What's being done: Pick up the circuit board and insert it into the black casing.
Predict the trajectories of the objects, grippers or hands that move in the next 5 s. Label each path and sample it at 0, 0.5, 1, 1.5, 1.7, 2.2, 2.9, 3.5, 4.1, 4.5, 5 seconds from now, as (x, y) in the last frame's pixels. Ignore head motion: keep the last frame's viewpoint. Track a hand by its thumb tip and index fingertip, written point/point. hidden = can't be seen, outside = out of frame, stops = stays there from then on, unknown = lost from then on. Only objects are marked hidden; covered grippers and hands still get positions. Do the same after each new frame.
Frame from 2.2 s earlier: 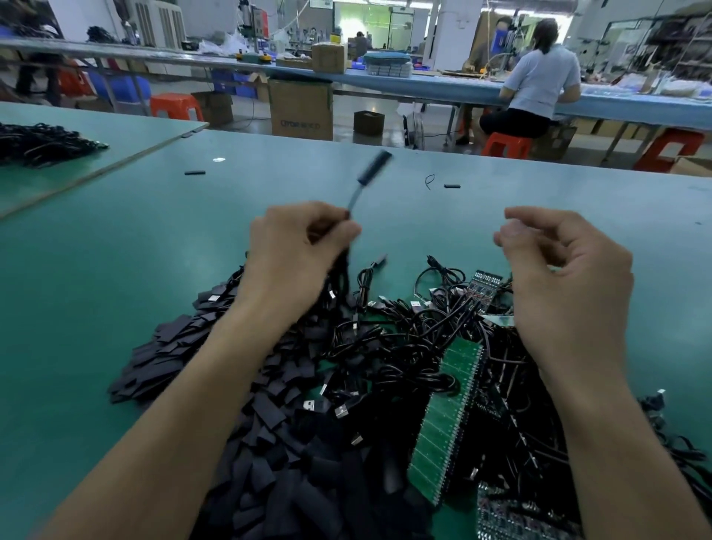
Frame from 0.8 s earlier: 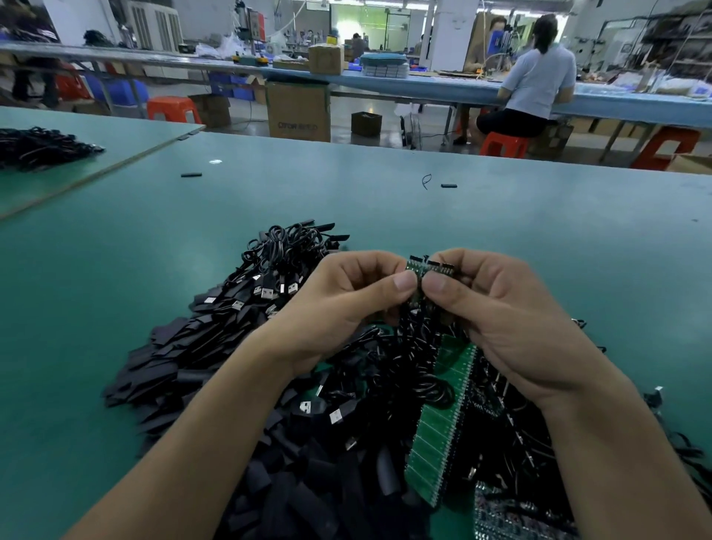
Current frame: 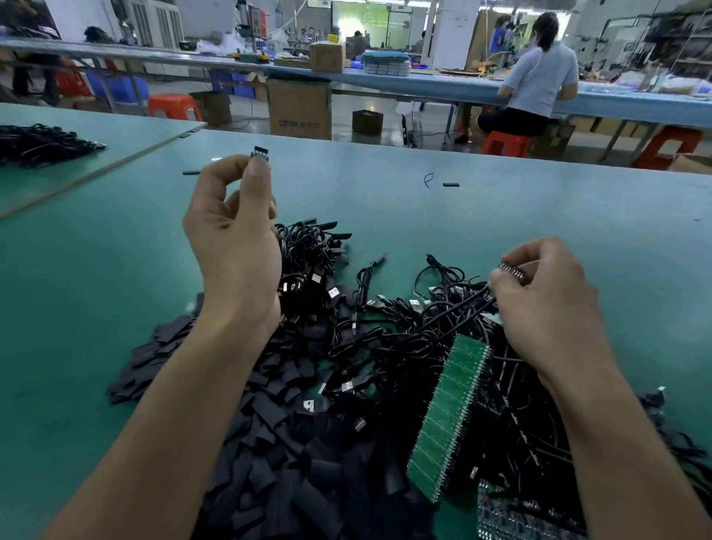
small circuit board with cable: (259, 159) (283, 171) (295, 169) (308, 173) (311, 174) (318, 175) (409, 244) (414, 248) (418, 253) (411, 277) (412, 272)
black sleeve casing: hidden hidden hidden hidden hidden (350, 291) (460, 252) (461, 254) (457, 256) (447, 280) (449, 275)
small circuit board with cable: (506, 268) (467, 268) stops
small circuit board with cable: (518, 275) (480, 270) stops
left hand: (256, 158)/(263, 171) (272, 183)/(301, 175) (280, 177)/(283, 174) (292, 178)/(299, 176) (295, 180)/(299, 178) (300, 181)/(307, 180) (395, 244)/(392, 238) (401, 247)/(399, 251) (411, 255)/(405, 257) (408, 279)/(407, 274) (411, 269)/(395, 291)
right hand: (492, 268)/(501, 261) (306, 340)/(304, 338) (295, 362)/(296, 361) (299, 366)/(295, 363) (300, 358)/(298, 360) (366, 297)/(349, 287) (439, 255)/(447, 226) (434, 259)/(444, 228) (434, 261)/(437, 228) (422, 289)/(422, 257) (427, 277)/(426, 258)

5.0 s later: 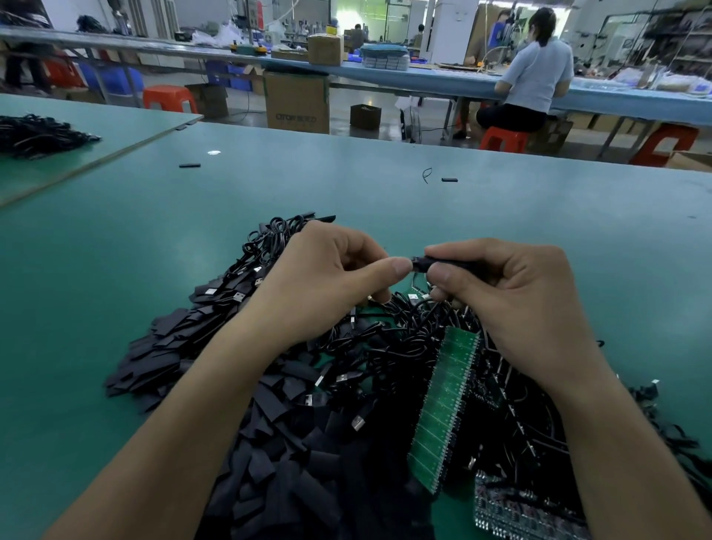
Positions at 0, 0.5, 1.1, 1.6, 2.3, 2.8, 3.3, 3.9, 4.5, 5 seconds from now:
black sleeve casing: (448, 267) (448, 266) (433, 232) (474, 226) (287, 160) hidden hidden hidden hidden hidden
small circuit board with cable: (466, 260) (466, 260) (466, 260) (466, 260) (466, 260) (436, 253) (417, 259) (315, 184) (286, 149) (312, 150)
small circuit board with cable: (479, 262) (479, 262) (479, 262) (479, 262) (479, 262) (453, 254) (435, 257) (484, 249) (416, 240) (416, 240)
left hand: (410, 261)/(395, 283) (408, 268)/(406, 290) (403, 255)/(411, 273) (428, 325)/(419, 281) (300, 201)/(288, 201) (343, 209)/(331, 213) (421, 273)/(407, 277) (322, 187)/(330, 194) (272, 148)/(286, 127) (303, 155)/(294, 149)
right hand: (427, 269)/(426, 250) (420, 272)/(422, 237) (431, 239)/(449, 198) (476, 220)/(497, 207) (450, 264)/(478, 226) (428, 261)/(440, 248) (424, 274)/(431, 264) (464, 252)/(478, 251) (320, 327)/(305, 325) (340, 312)/(324, 303)

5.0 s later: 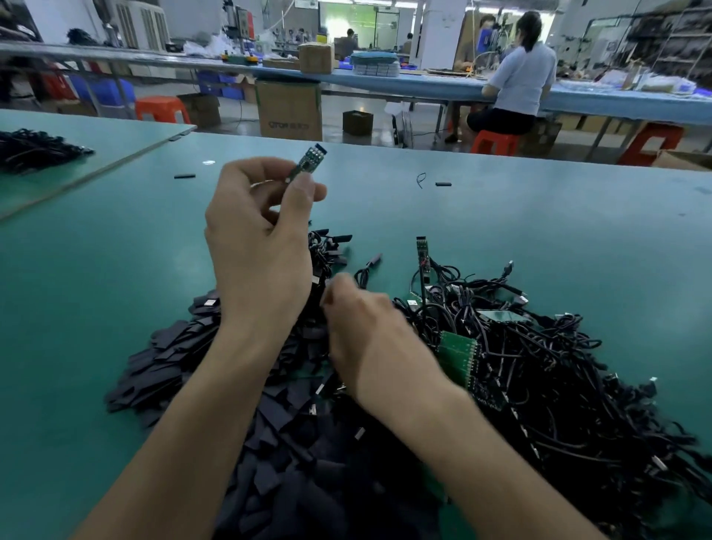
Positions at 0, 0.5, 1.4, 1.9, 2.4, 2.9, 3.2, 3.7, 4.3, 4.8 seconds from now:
small circuit board with cable: (308, 163) (391, 241) (413, 246) (409, 268) (412, 268) hidden hidden hidden hidden hidden
black sleeve casing: hidden (446, 254) (452, 249) (448, 272) (449, 270) (450, 272) (445, 244) (434, 237) (461, 227) hidden
left hand: (300, 167)/(290, 162) (387, 246)/(379, 238) (408, 255)/(400, 257) (410, 276)/(405, 268) (409, 266)/(398, 282) (409, 275)/(403, 285) (408, 270)/(409, 279) (408, 269)/(417, 275) (407, 281)/(405, 285) (295, 202)/(286, 208)
right hand: (340, 321)/(323, 312) (423, 258)/(426, 231) (430, 252)/(434, 225) (423, 273)/(414, 246) (430, 270)/(426, 254) (421, 274)/(418, 251) (446, 239)/(466, 210) (435, 241)/(447, 201) (491, 211)/(497, 197) (388, 299)/(378, 285)

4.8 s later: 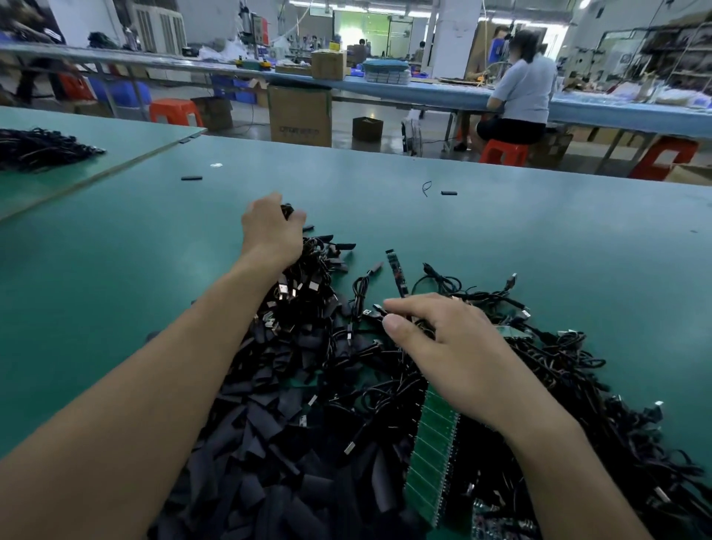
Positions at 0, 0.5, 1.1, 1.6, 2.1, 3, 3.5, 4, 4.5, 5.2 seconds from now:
small circuit board with cable: (396, 269) (467, 188) (393, 196) (296, 151) (325, 172) (396, 262) (405, 249) (410, 255) (408, 280) hidden
black sleeve casing: hidden hidden hidden hidden hidden (451, 260) (462, 263) (456, 264) (444, 285) (444, 282)
left hand: (297, 209)/(287, 214) (313, 208)/(309, 209) (375, 211)/(399, 239) (281, 161)/(304, 174) (300, 178)/(324, 184) (384, 258)/(387, 254) (392, 247)/(390, 254) (399, 256)/(397, 264) (409, 282)/(391, 277) (407, 274)/(401, 289)
right hand: (384, 312)/(375, 296) (426, 270)/(419, 218) (377, 293)/(354, 278) (362, 336)/(369, 300) (284, 397)/(292, 386) (423, 263)/(431, 235) (435, 257)/(436, 234) (429, 265)/(436, 220) (416, 289)/(405, 262) (415, 278)/(412, 253)

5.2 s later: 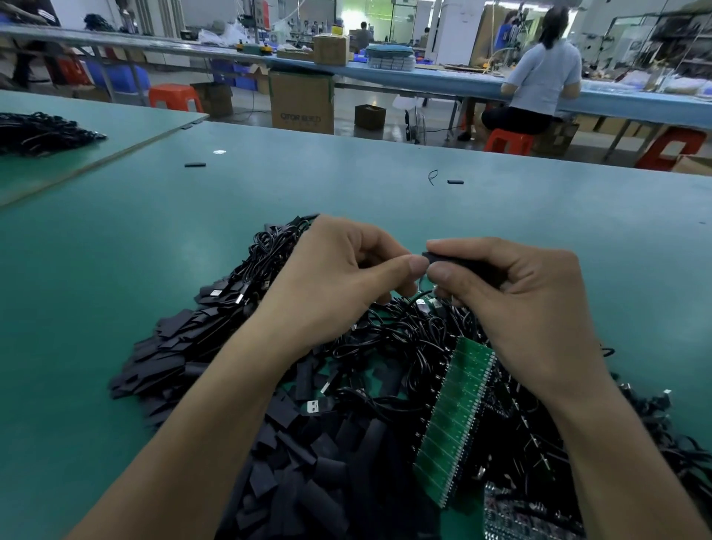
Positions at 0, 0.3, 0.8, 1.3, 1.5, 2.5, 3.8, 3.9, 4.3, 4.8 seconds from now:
black sleeve casing: (462, 267) (459, 239) (454, 227) (512, 218) (511, 217) (327, 202) hidden hidden hidden hidden
long green circuit board panel: (454, 421) (454, 421) (454, 421) (454, 421) (454, 421) (454, 421) (386, 147) (382, 159) (448, 263) (459, 277)
small circuit board with cable: hidden hidden hidden hidden hidden hidden hidden hidden (395, 246) (408, 265)
left hand: (422, 260)/(415, 275) (422, 260)/(425, 275) (426, 255)/(433, 262) (414, 295)/(413, 296) (431, 300)/(429, 287) (307, 225)/(301, 227) (321, 151)/(325, 159) (325, 158)/(330, 166) (423, 255)/(388, 258) (430, 279)/(404, 276)
right hand: (432, 263)/(428, 237) (450, 240)/(481, 198) (456, 224)/(476, 184) (513, 205)/(547, 190) (515, 204)/(545, 190) (422, 346)/(417, 293) (491, 233)/(501, 208) (496, 226)/(510, 201) (433, 261)/(428, 211) (410, 267)/(421, 270)

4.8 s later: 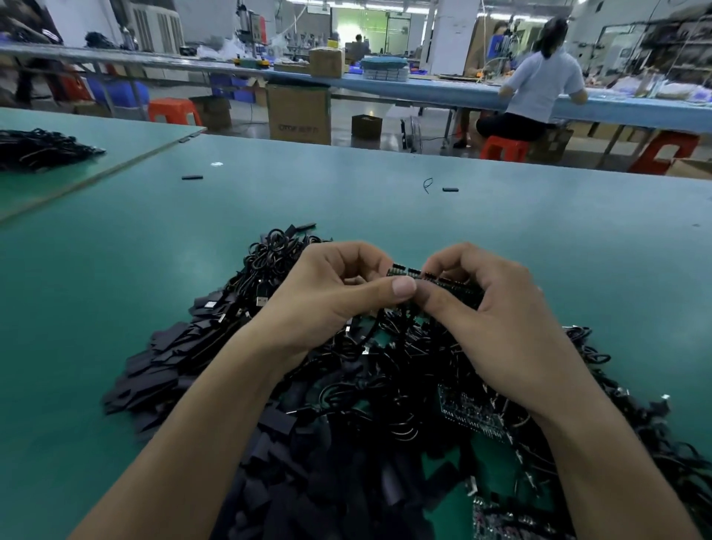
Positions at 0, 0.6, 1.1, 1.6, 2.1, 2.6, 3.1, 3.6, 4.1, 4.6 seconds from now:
long green circuit board panel: (447, 286) (459, 296) (496, 280) (498, 293) (502, 310) (502, 310) (502, 310) hidden hidden hidden
small circuit board with cable: (397, 275) (392, 279) (293, 178) (300, 179) (321, 178) (389, 226) (404, 238) (408, 243) (415, 270) (409, 269)
black sleeve casing: hidden hidden hidden hidden hidden (445, 239) (459, 247) (451, 250) (449, 271) (446, 270)
left hand: (420, 288)/(394, 286) (403, 283)/(399, 289) (302, 170)/(312, 183) (292, 184)/(295, 184) (318, 177)/(302, 171) (384, 224)/(375, 226) (398, 234)/(391, 233) (399, 241)/(395, 245) (414, 270)/(385, 258) (405, 271)/(398, 285)
right hand: (399, 278)/(411, 280) (407, 290)/(400, 295) (467, 271)/(470, 277) (392, 287)/(349, 252) (306, 388)/(302, 377) (431, 241)/(426, 212) (439, 244)/(443, 218) (429, 254)/(435, 218) (421, 274)/(417, 253) (421, 275)/(420, 247)

